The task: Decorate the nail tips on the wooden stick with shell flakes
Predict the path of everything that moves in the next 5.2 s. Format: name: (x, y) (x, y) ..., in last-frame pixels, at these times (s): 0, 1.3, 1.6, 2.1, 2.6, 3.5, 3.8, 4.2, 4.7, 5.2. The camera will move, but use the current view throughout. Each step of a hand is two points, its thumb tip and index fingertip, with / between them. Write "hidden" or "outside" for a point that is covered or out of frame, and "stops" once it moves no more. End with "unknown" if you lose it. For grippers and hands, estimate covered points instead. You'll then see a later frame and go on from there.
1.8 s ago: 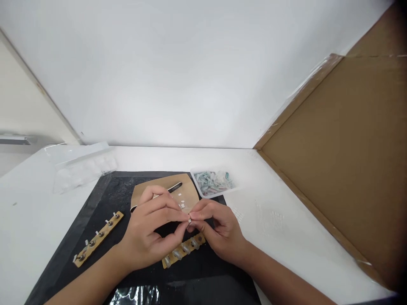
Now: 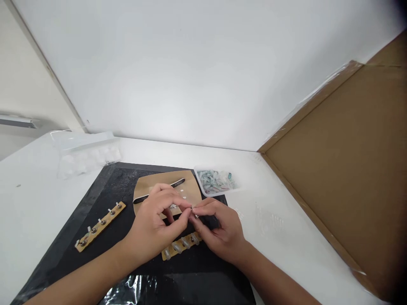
small metal nail stand with white top: (193, 212) (192, 209) (193, 208) (195, 205) (200, 199) (202, 235) stops
left hand: (187, 210)/(193, 209) (192, 206)/(194, 210) (188, 203)/(189, 207) (167, 184)/(170, 185) (168, 185)/(172, 180) (193, 254)/(192, 215) (197, 264)/(192, 226) (196, 262)/(191, 228) (190, 227)/(186, 219) (168, 196)/(185, 185)
right hand: (193, 216)/(194, 215) (193, 211)/(191, 210) (193, 211)/(189, 209) (195, 207)/(193, 207) (199, 200)/(199, 201) (203, 237)/(198, 236) (203, 236)/(199, 236) (207, 234)/(199, 235) (211, 218)/(206, 214) (251, 174)/(230, 186)

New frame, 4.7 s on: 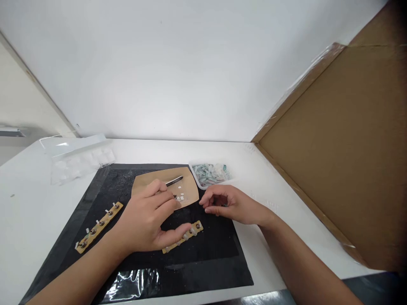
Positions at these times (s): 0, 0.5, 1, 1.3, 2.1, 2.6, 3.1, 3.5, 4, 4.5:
translucent nail tip: hidden (216, 210) (216, 210) (213, 207) (200, 207) (196, 212) (196, 219) (197, 218) (197, 220) (195, 222)
left hand: (186, 219)/(181, 212) (163, 192)/(178, 179) (169, 195)/(175, 172) (171, 198)/(177, 180) (184, 206)/(191, 202) (189, 206)/(194, 206) (196, 214)/(193, 213) (198, 217)/(190, 213) (199, 218)/(189, 215) (200, 219)/(188, 219)
right hand: (206, 210)/(202, 206) (242, 163)/(224, 177) (211, 197)/(215, 195) (211, 212)/(215, 205) (201, 212)/(205, 211) (198, 218)/(199, 220) (194, 227)/(199, 225) (194, 231)/(196, 212) (193, 233)/(193, 213) (194, 242)/(195, 218)

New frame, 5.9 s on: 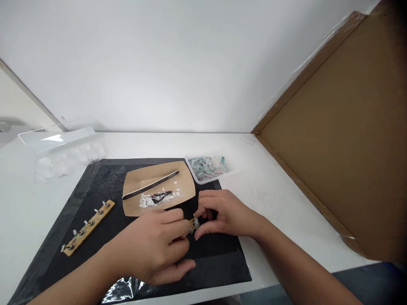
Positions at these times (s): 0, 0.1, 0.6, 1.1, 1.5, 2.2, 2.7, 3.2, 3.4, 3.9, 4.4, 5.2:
left hand: (191, 260)/(180, 253) (191, 261)/(180, 252) (192, 260)/(187, 248) (191, 257)/(192, 239) (191, 256)/(192, 234) (200, 252)/(200, 226) (202, 239)/(195, 233) (205, 238)/(200, 226) (202, 234)/(201, 224) (199, 228)/(201, 226) (199, 228)/(198, 224) (197, 226)/(198, 219)
right hand: (195, 240)/(200, 219) (195, 239)/(200, 219) (195, 240)/(200, 219) (195, 241)/(198, 219) (196, 245)/(196, 217) (205, 202)/(204, 201) (202, 210)/(202, 205) (202, 208)/(202, 202) (201, 209)/(201, 202) (200, 212)/(200, 203) (201, 214)/(200, 205) (206, 195)/(200, 201)

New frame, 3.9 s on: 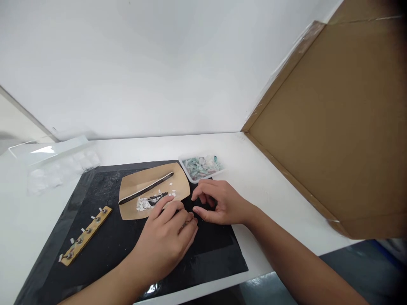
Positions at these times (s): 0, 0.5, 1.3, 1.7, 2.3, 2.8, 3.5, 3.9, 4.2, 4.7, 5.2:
left hand: (195, 225)/(196, 224) (195, 225)/(194, 222) (193, 223)/(193, 216) (193, 224)/(193, 217) (195, 227)/(193, 224) (194, 223)/(193, 222) (193, 229)/(184, 225) (192, 230)/(182, 223) (192, 229)/(180, 225) (191, 230)/(178, 229) (192, 233)/(180, 228)
right hand: (195, 210)/(195, 201) (196, 212)/(195, 203) (200, 194)/(195, 200) (196, 197)/(196, 201) (195, 199)/(195, 203) (195, 208)/(195, 208) (189, 227)/(189, 218) (191, 225)/(188, 218) (195, 232)/(192, 221) (195, 232)/(191, 225) (197, 228)/(191, 226)

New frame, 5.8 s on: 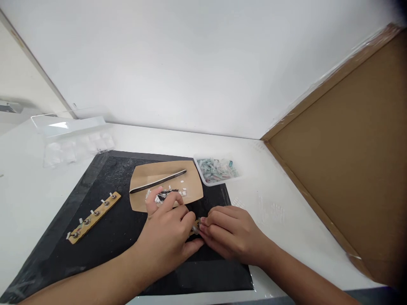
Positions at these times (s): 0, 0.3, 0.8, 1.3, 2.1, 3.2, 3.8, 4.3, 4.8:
left hand: (201, 233)/(189, 230) (201, 232)/(189, 230) (203, 229)/(197, 225) (205, 232)/(203, 225) (202, 230)/(199, 225) (198, 231)/(200, 217) (200, 232)/(201, 216) (198, 218)/(192, 212) (170, 188)/(184, 173)
right hand: (204, 228)/(213, 238) (203, 227)/(214, 237) (203, 227)/(215, 236) (204, 226)/(216, 236) (203, 226)/(213, 236) (203, 229)/(205, 227) (203, 233)/(205, 227) (201, 237)/(199, 204) (202, 243)/(198, 210)

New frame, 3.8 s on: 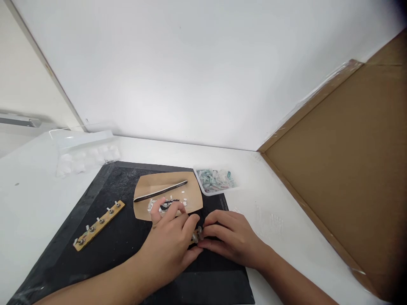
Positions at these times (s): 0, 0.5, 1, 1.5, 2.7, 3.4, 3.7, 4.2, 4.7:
left hand: (199, 242)/(200, 225) (197, 225)/(191, 220) (171, 196)/(184, 183) (188, 214)/(202, 204) (208, 235)/(213, 235) (200, 223)/(206, 223) (187, 220)/(213, 208) (195, 227)/(212, 218) (185, 211)/(204, 198)
right hand: (202, 242)/(204, 236) (200, 246)/(198, 213) (201, 252)/(197, 219) (214, 218)/(214, 215) (207, 230)/(208, 214) (209, 226)/(209, 212) (219, 213)/(211, 198) (236, 237)/(211, 187) (264, 207)/(214, 184)

